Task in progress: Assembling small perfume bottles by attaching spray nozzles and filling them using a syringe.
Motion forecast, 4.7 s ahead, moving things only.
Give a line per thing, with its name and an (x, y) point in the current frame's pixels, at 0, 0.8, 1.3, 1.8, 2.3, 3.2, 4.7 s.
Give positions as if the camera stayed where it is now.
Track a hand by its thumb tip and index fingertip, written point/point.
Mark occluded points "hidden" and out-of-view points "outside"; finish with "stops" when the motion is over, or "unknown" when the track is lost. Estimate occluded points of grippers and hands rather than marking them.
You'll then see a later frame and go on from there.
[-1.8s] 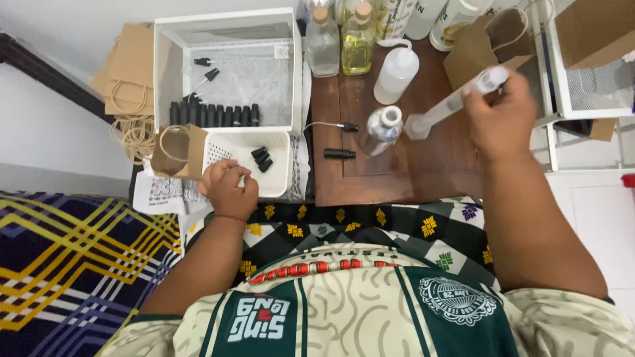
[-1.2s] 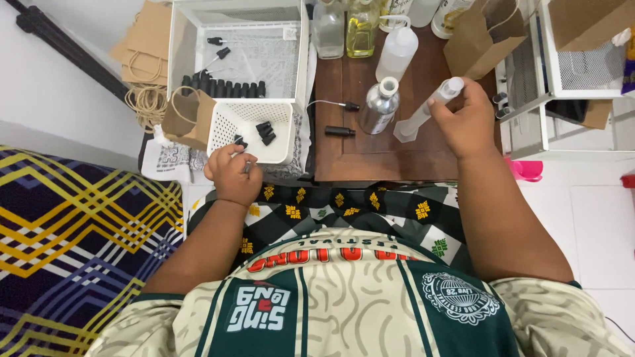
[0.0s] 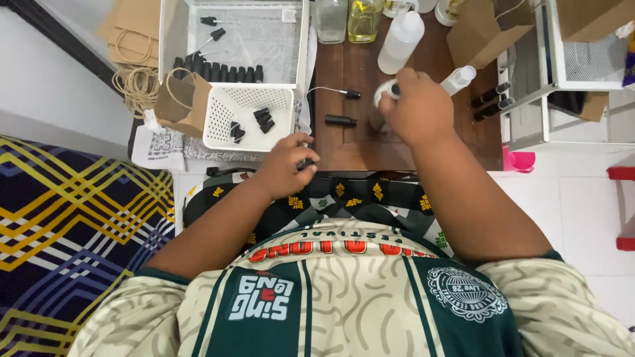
silver aluminium bottle: (382, 104) (342, 148) (337, 146) (333, 148) (334, 149) (349, 134) (348, 140)
plastic syringe with tube: (456, 80) (456, 80) (456, 80) (456, 80) (456, 80) (456, 80) (524, 50)
white bottle cap: (394, 90) (347, 136) (342, 134) hidden hidden (436, 127) (427, 122)
left hand: (314, 168)/(316, 160) (359, 154)/(356, 131) (353, 167)/(347, 127) (346, 169)/(343, 136) (349, 166)/(347, 134) (359, 153)/(342, 115) (298, 164)/(295, 141)
right hand: (387, 96)/(403, 91) (343, 140)/(345, 126) (340, 141)/(350, 128) (338, 145)/(344, 133) (338, 141)/(345, 129) (427, 129)/(437, 124) (573, 23)/(570, 14)

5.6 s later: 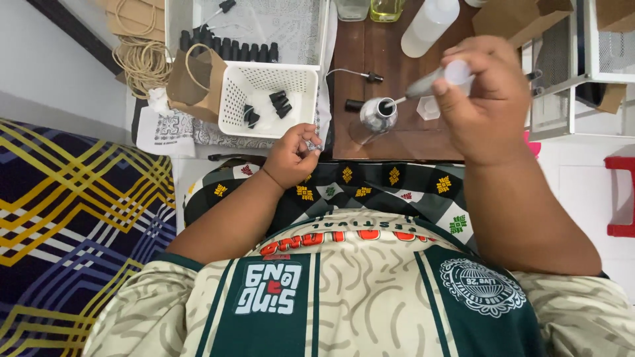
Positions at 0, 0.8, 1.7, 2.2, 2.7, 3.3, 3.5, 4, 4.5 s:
plastic syringe with tube: (434, 82) (381, 108) (385, 104) (387, 100) (384, 104) (445, 69) (458, 76) (427, 88) (417, 91)
left hand: (316, 152)/(315, 128) (340, 146)/(338, 119) (395, 113)/(382, 105) (400, 111)/(390, 111) (400, 114)/(389, 106) (287, 138)/(321, 140) (275, 132)/(318, 136) (256, 133)/(300, 127) (248, 133)/(292, 123)
right hand: (438, 75)/(446, 63) (375, 113)/(378, 99) (379, 112)/(382, 107) (379, 120)/(379, 111) (371, 116)/(379, 111) (450, 66)/(445, 48) (534, 62)/(455, 75) (463, 72)/(420, 94) (443, 76)/(416, 93)

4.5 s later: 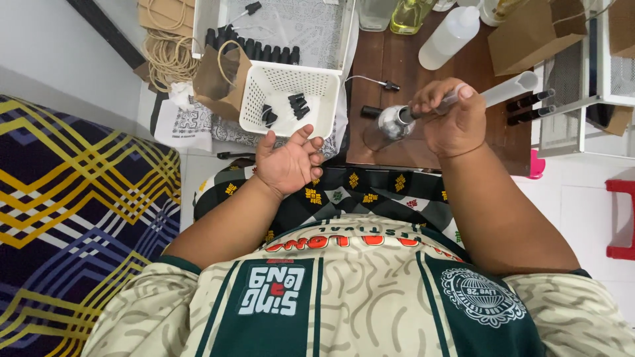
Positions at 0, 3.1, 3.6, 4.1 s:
plastic syringe with tube: (438, 104) hidden (472, 100) (422, 114)
left hand: (268, 134)/(311, 128) (266, 134)/(306, 126) (267, 139)/(308, 130) (319, 143)/(337, 139)

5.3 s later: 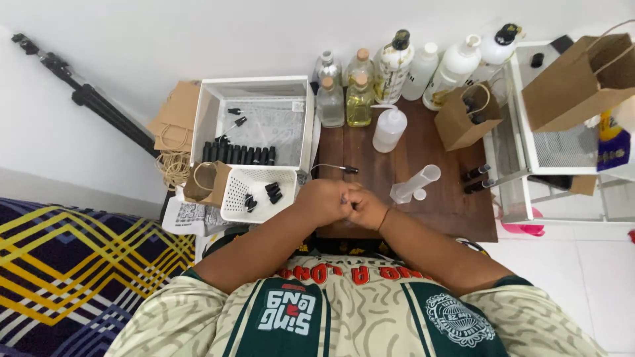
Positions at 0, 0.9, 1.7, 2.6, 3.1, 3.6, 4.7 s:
plastic syringe with tube: (344, 199) (343, 185) (508, 177) (516, 178) (341, 179) (351, 184) (364, 181)
left hand: (354, 202)/(346, 198) (314, 213)/(312, 191) (270, 222)/(270, 214) (268, 220)/(269, 214) (268, 217)/(268, 210) stops
right hand: (337, 206)/(344, 208) (364, 178)/(352, 173) (580, 154)/(568, 157) (592, 159)/(576, 171) (408, 169)/(408, 159) (377, 199)/(372, 193) (419, 203)/(430, 186)

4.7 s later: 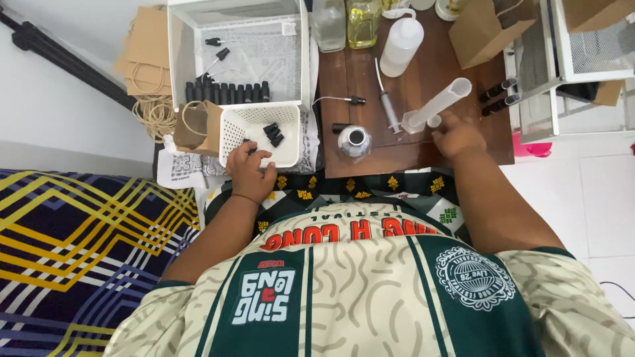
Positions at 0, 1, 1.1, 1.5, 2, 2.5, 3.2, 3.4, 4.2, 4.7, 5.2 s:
white bottle cap: (434, 121) (544, 49) (511, 50) (355, 141) stops
left hand: (271, 164)/(268, 158) (271, 162)/(271, 155) (272, 161)/(271, 154) (270, 163)/(268, 156) (294, 160)/(294, 146) (358, 165)/(348, 126) (354, 150)/(345, 134) stops
right hand: (434, 134)/(444, 115) (546, 52)/(561, 39) (509, 63)/(522, 32) (363, 146)/(367, 140) (358, 147)/(351, 128) (358, 144)/(348, 128) (356, 152)/(349, 135) (354, 149)/(353, 131) (353, 144)/(358, 131) (352, 148)/(368, 136) (357, 148)/(369, 135)

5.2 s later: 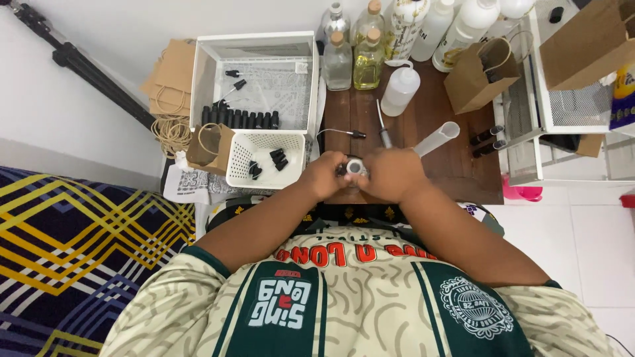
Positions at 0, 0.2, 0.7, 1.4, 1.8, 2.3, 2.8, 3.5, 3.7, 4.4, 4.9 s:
silver aluminium bottle: (353, 176) (354, 176) (352, 178) (438, 82) (443, 104) (432, 109) stops
white bottle cap: (354, 167) (354, 167) (352, 168) (486, 45) (474, 82) (460, 92) (452, 89) stops
white squeeze wash bottle: (400, 91) (400, 91) (400, 91) (400, 91) (400, 91) (400, 91) (400, 91) (396, 92) (397, 92) (567, 70) (526, 155)
left hand: (353, 178)/(348, 162) (352, 179)/(348, 162) (353, 181)/(350, 159) (268, 179)/(270, 178) stops
right hand: (356, 175)/(368, 165) (354, 177)/(355, 159) (354, 175)/(361, 164) (478, 55)/(487, 37) (466, 89)/(482, 84) (453, 96)/(466, 94) (481, 63)/(485, 55) (403, 106)/(400, 73) (402, 103)/(408, 74) (560, 59)/(586, 40) (507, 164)/(516, 115)

